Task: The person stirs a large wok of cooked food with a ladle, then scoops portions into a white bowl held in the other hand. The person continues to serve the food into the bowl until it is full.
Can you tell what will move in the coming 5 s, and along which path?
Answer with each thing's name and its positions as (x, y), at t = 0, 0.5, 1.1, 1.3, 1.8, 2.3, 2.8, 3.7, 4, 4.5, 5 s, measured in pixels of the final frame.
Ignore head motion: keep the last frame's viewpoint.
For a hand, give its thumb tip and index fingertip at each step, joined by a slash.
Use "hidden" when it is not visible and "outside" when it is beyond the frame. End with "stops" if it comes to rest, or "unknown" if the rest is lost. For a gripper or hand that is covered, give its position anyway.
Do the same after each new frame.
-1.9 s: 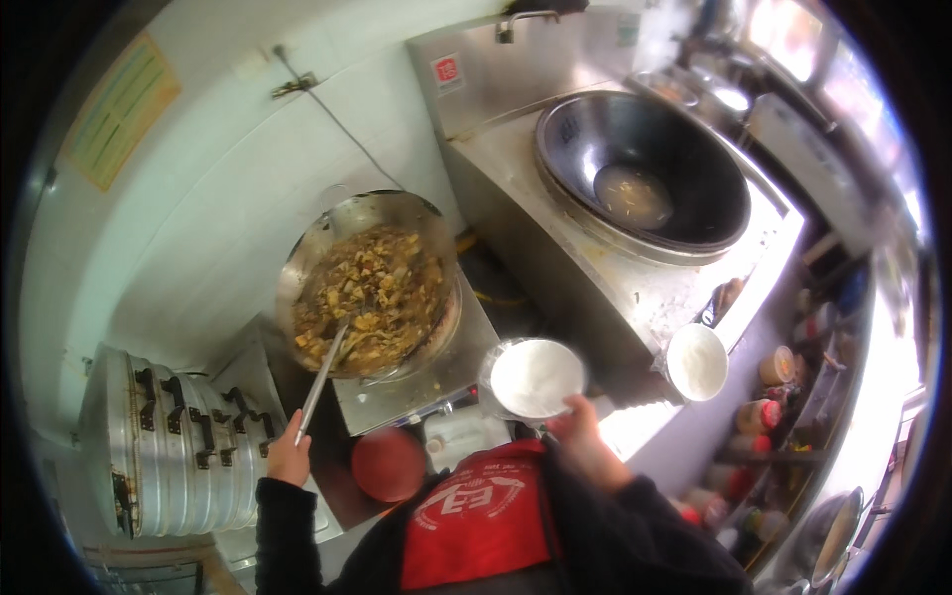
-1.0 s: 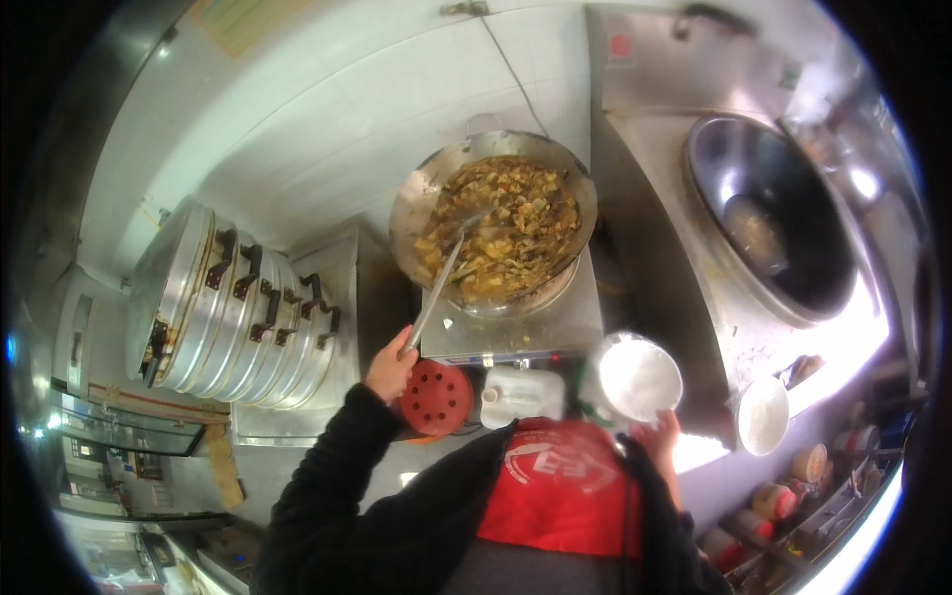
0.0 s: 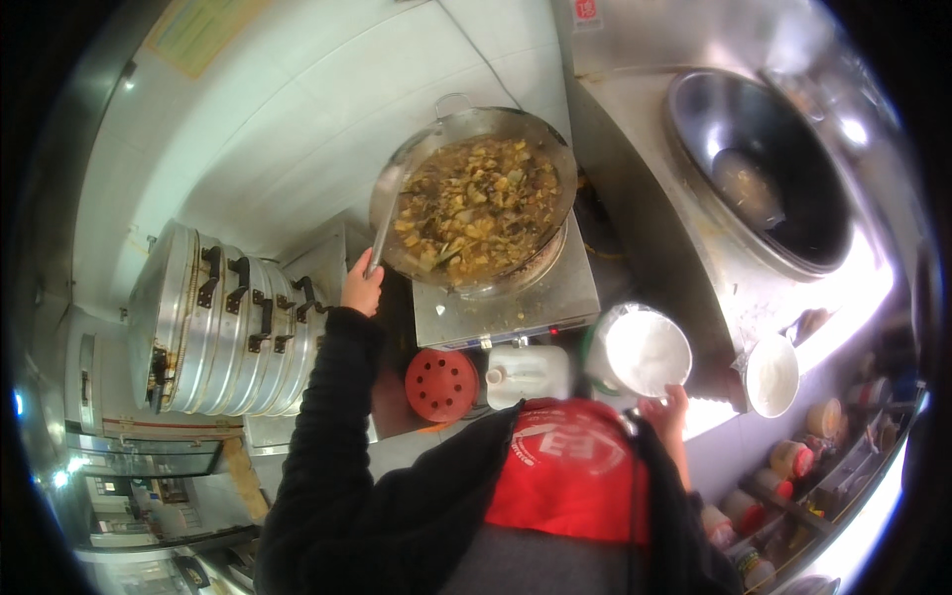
long-handled metal ladle: (387, 220) (397, 193) (474, 233) (435, 224) (415, 233) (422, 241) (418, 267) (418, 267) (418, 267) (418, 267) hidden
white bowl lined with a plastic bag: (646, 353) (647, 356) (639, 347) (631, 343) (634, 349) (629, 346) (629, 354) (626, 349) (630, 352) (620, 355) (636, 386)
left hand: (381, 271)/(373, 252) (393, 248)/(390, 233) (421, 298)/(420, 267) (400, 292)/(395, 263) (394, 306)/(385, 279) (403, 316)/(397, 284) (494, 408)/(498, 403) (469, 437)/(469, 436) (459, 435)/(460, 433) (463, 434)/(463, 433) (504, 375)/(507, 376)
right hand: (671, 384)/(662, 385) (673, 386)/(662, 386) (665, 377)/(654, 378) (657, 371)/(647, 372) (661, 376)/(651, 377) (659, 375)/(648, 375) (657, 388)/(650, 384) (654, 375)/(645, 374) (657, 380)/(648, 378) (645, 390)/(642, 385) (656, 421)/(646, 418)

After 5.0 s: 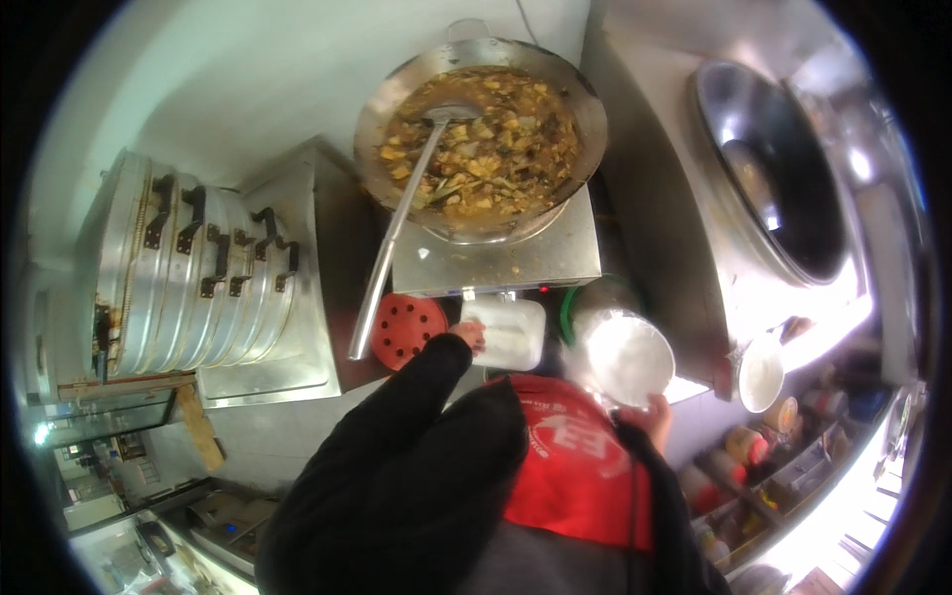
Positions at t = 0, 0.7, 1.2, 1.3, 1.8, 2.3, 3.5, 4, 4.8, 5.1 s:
long-handled metal ladle: hidden hidden hidden hidden hidden (407, 176) (425, 245) (404, 223) (382, 168) (367, 143)
white bowl lined with a plastic bag: (628, 358) (647, 390) (651, 383) (654, 383) (654, 360) (643, 293) (668, 243) (569, 141) (488, 116) (472, 127)
left hand: (481, 328)/(483, 329) (504, 304)/(497, 302) (538, 303)/(538, 300) (536, 301)/(534, 297) (525, 298)/(530, 285) (382, 252)/(369, 214) (413, 307)/(418, 300) (391, 315)/(400, 299) (344, 354)/(329, 312) (344, 348)/(312, 305)
right hand: (646, 399)/(633, 392) (664, 426)/(652, 415) (671, 417)/(657, 406) (673, 419)/(659, 407) (676, 395)/(658, 386) (671, 333)/(657, 325) (698, 285)/(685, 275) (591, 153)/(599, 147) (526, 145)/(529, 129) (516, 152)/(514, 142)

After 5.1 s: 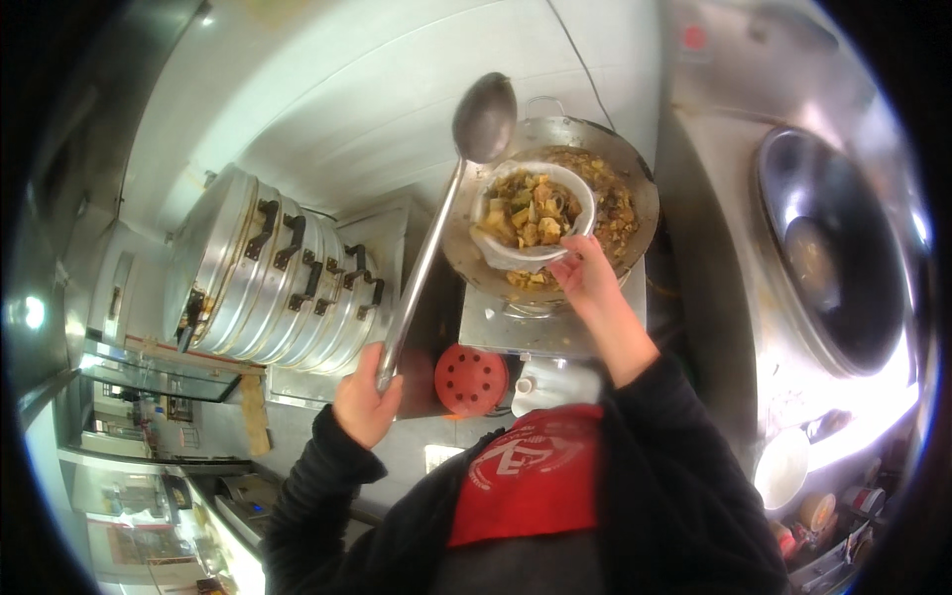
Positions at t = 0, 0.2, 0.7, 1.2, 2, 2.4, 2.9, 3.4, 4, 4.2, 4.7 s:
long-handled metal ladle: (439, 223) (413, 224) (440, 256) (467, 284) (450, 292) (464, 279) (485, 297) (443, 286) (446, 308) (439, 307) (470, 319)
white bowl lined with a plastic bag: (533, 213) (537, 215) (633, 208) (682, 262) (669, 267) (677, 276) (673, 284) (673, 291) (676, 301) (675, 304) (676, 309)
left hand: (397, 381)/(379, 343) (398, 378)/(391, 350) (436, 336)/(428, 321) (466, 331)/(462, 324) (450, 338)/(450, 329) (461, 331)/(458, 322) (477, 342)/(481, 334) (444, 337)/(442, 327) (434, 355)/(437, 349) (432, 356)/(434, 348) (456, 361)/(462, 355)
right hand: (567, 239)/(569, 228) (579, 238)/(570, 234) (677, 241)/(664, 237) (722, 299)/(705, 285) (712, 303)/(696, 288) (716, 314)/(702, 299) (715, 321)/(699, 309) (715, 329)/(700, 317) (713, 343)/(696, 330) (714, 345)/(697, 333) (716, 352)/(700, 337)

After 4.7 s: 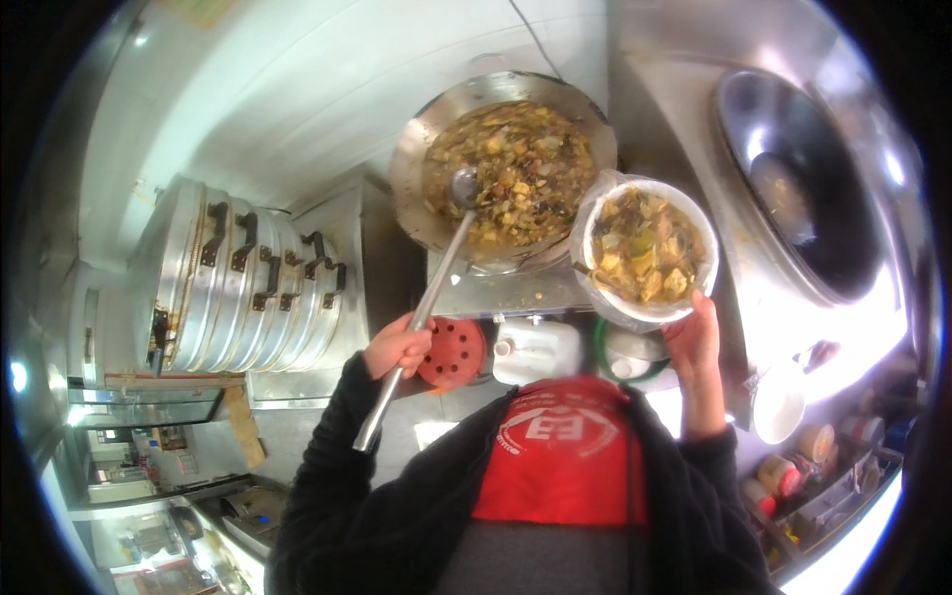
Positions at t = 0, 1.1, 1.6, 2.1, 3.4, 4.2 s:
long-handled metal ladle: (434, 287) (441, 300) (435, 283) (448, 284) (387, 245) (388, 239)
white bowl lined with a plastic bag: (649, 250) (652, 256) (652, 263) (647, 257) (494, 174) (499, 177)
left hand: (427, 333)/(432, 326) (429, 350)/(436, 342) (432, 338)/(433, 325) (432, 343)/(442, 332) (381, 402)/(376, 381) (384, 406)/(377, 383)
right hand: (697, 290)/(677, 276) (697, 300)/(680, 282) (696, 309)/(677, 290) (685, 296)/(675, 281) (535, 194)/(535, 178) (550, 190)/(539, 184)

